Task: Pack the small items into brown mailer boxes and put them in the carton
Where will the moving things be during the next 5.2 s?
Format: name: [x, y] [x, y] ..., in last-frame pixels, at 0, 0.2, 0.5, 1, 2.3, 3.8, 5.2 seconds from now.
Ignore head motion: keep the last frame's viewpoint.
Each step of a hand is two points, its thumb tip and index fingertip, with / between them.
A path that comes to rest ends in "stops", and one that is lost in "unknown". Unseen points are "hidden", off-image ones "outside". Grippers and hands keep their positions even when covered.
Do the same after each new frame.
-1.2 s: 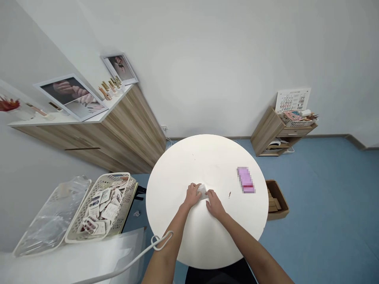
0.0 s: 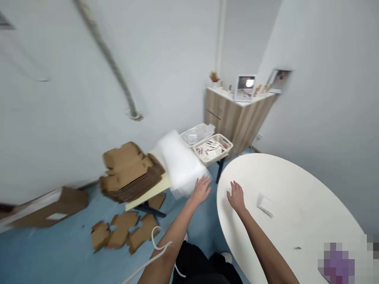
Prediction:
brown cardboard mailer box: [126, 164] [126, 164] [126, 164] [123, 169] [250, 187] [240, 198] [239, 200]
left hand: [209, 189]/[211, 182] [166, 186]/[167, 178] [131, 187]/[129, 183] [123, 187]/[121, 187] [235, 188]/[245, 188] [234, 218]/[238, 222] [235, 218]/[243, 201]
right hand: [229, 192]/[229, 182] [192, 185]/[192, 175] [146, 184]/[142, 176] [134, 182]/[134, 180] [265, 197]/[258, 192] [256, 207]/[258, 204] [255, 210]/[258, 210]

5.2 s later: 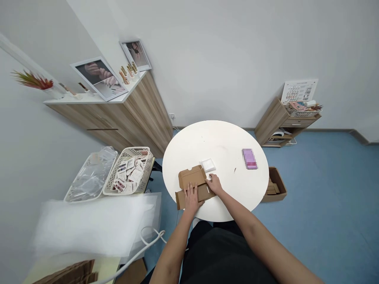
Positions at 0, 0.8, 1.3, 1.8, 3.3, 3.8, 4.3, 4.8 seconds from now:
left hand: [203, 199]/[197, 183] [205, 201]/[197, 183] [205, 202]/[197, 183] [205, 202]/[198, 183] [186, 209]/[180, 192] [180, 203]/[181, 198] [190, 196]/[187, 197] [185, 200]/[185, 197]
right hand: [207, 179]/[209, 176] [209, 190]/[210, 192] [206, 193]/[209, 191] [207, 192]/[210, 191] [208, 202]/[197, 184] stops

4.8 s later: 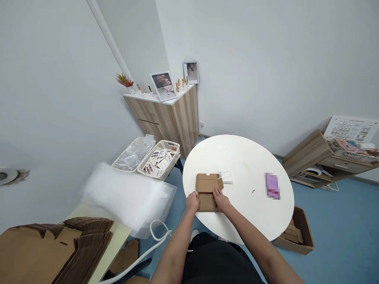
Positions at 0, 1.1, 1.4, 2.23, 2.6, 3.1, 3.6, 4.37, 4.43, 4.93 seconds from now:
white foam-wrapped packet: [226, 177] [226, 177] [226, 177] [226, 173] [219, 197] stops
brown cardboard mailer box: [208, 192] [209, 189] [206, 185] [212, 184] [218, 186] [218, 187] [217, 186] [219, 190] [219, 191] [220, 193]
left hand: [197, 200]/[197, 198] [210, 207]/[207, 189] [208, 201]/[202, 184] [211, 202]/[206, 182] [217, 204]/[211, 182] [217, 204]/[212, 183] [217, 194]/[209, 178] [207, 187]/[209, 186] [208, 187]/[209, 186] [209, 194]/[209, 183]
right hand: [218, 210]/[212, 191] [214, 207]/[211, 187] [214, 190]/[215, 179] [228, 174]/[228, 173] [221, 197]/[219, 192] [223, 187]/[226, 183] [227, 181]/[226, 180] [231, 190]/[229, 183] [231, 190]/[229, 183] [234, 195]/[230, 187]

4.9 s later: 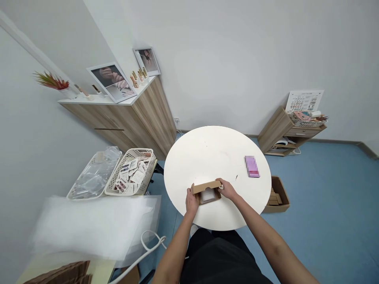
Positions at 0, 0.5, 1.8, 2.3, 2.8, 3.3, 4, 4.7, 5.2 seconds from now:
brown cardboard mailer box: [207, 190] [206, 194] [206, 198] [207, 188] [208, 185] [205, 177] stops
right hand: [220, 189]/[215, 182] [220, 196]/[215, 184] [222, 209]/[216, 192] [221, 194]/[218, 187] [218, 178]/[215, 182] [217, 175]/[215, 175] [216, 171]/[217, 171] [216, 173]/[218, 170] [215, 174]/[218, 171]

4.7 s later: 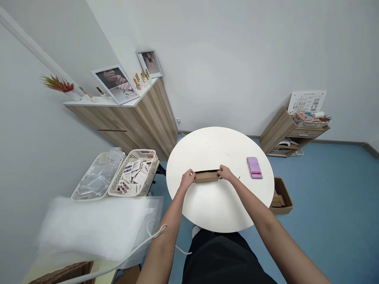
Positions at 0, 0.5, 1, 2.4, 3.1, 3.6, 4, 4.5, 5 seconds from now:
brown cardboard mailer box: [207, 176] [206, 176] [207, 176] [283, 208] [359, 226] [317, 186] [285, 181] [277, 182] [281, 183]
left hand: [195, 173]/[194, 176] [196, 173]/[195, 172] [194, 179]/[197, 174] [259, 199]/[268, 191] [326, 214]/[325, 208] [291, 193]/[287, 188] [276, 197]/[273, 188] [272, 201]/[268, 189] [275, 198]/[271, 190]
right hand: [219, 174]/[221, 171] [218, 175]/[220, 172] [220, 176]/[219, 175] [287, 219]/[287, 209] [360, 224]/[352, 216] [313, 186]/[313, 184] [281, 179]/[282, 177] [274, 182]/[274, 181] [281, 194]/[277, 190]

